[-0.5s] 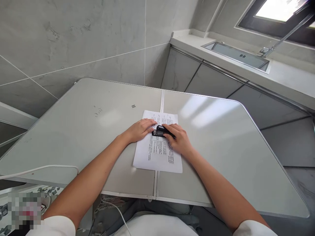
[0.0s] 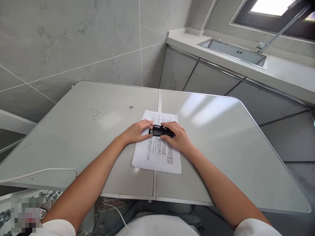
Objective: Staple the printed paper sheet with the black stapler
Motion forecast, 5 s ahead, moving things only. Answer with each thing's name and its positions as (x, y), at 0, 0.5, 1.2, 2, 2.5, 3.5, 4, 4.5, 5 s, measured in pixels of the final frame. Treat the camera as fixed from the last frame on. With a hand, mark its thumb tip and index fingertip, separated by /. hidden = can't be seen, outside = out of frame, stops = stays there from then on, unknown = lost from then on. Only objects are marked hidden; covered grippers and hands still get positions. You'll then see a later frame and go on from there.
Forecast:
small strip of staples: (131, 107) (131, 107) (131, 107) (131, 107) (131, 107) (131, 107) (131, 107) (130, 114) hidden
small strip of staples: hidden hidden hidden hidden (147, 124) (177, 117) (190, 114) (186, 114) (187, 113)
left hand: (152, 136)/(153, 132) (153, 137)/(150, 133) (153, 132)/(153, 116) (140, 118)/(142, 113) (148, 121)/(152, 117) (148, 125)/(153, 124) (132, 112)/(134, 112) (131, 115)/(133, 115) (140, 117)/(142, 119)
right hand: (162, 134)/(162, 126) (175, 132)/(176, 131) (162, 135)/(160, 129) (166, 133)/(165, 127) (158, 137)/(154, 131) (152, 140)/(145, 128) (192, 115)/(190, 115) (189, 115)/(187, 112) (158, 139)/(157, 129)

